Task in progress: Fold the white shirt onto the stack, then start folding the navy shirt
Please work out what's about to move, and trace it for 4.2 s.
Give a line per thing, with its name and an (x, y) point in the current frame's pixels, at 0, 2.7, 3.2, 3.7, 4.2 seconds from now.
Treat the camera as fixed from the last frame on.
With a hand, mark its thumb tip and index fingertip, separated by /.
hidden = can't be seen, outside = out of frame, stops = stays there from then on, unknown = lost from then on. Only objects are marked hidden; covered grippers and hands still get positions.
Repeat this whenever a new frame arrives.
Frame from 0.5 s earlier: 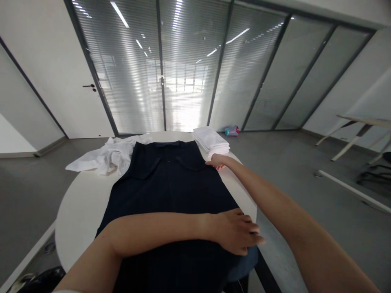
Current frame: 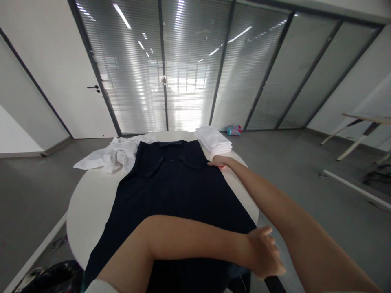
navy shirt: (171, 199) (161, 202) (164, 198) (172, 194) (172, 194)
left hand: (270, 266)/(265, 263) (190, 261)/(188, 253) (216, 255)/(231, 245) (223, 245)/(233, 243) (212, 255)/(218, 254)
right hand: (207, 165)/(214, 167) (172, 141)/(174, 144) (168, 152)/(172, 147) (174, 148)/(180, 142) (170, 148)/(173, 141)

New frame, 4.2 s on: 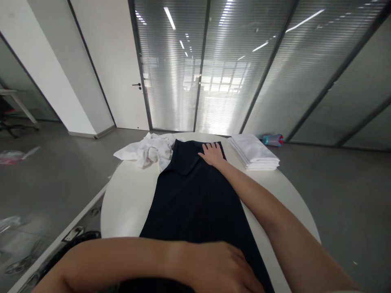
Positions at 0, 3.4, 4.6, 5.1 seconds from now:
navy shirt: (197, 205) (215, 213) (207, 210) (216, 220)
left hand: outside (230, 180)/(233, 172) (210, 155)/(207, 148) (234, 192)/(234, 180)
right hand: (200, 153)/(204, 146) outside/(212, 280) unknown

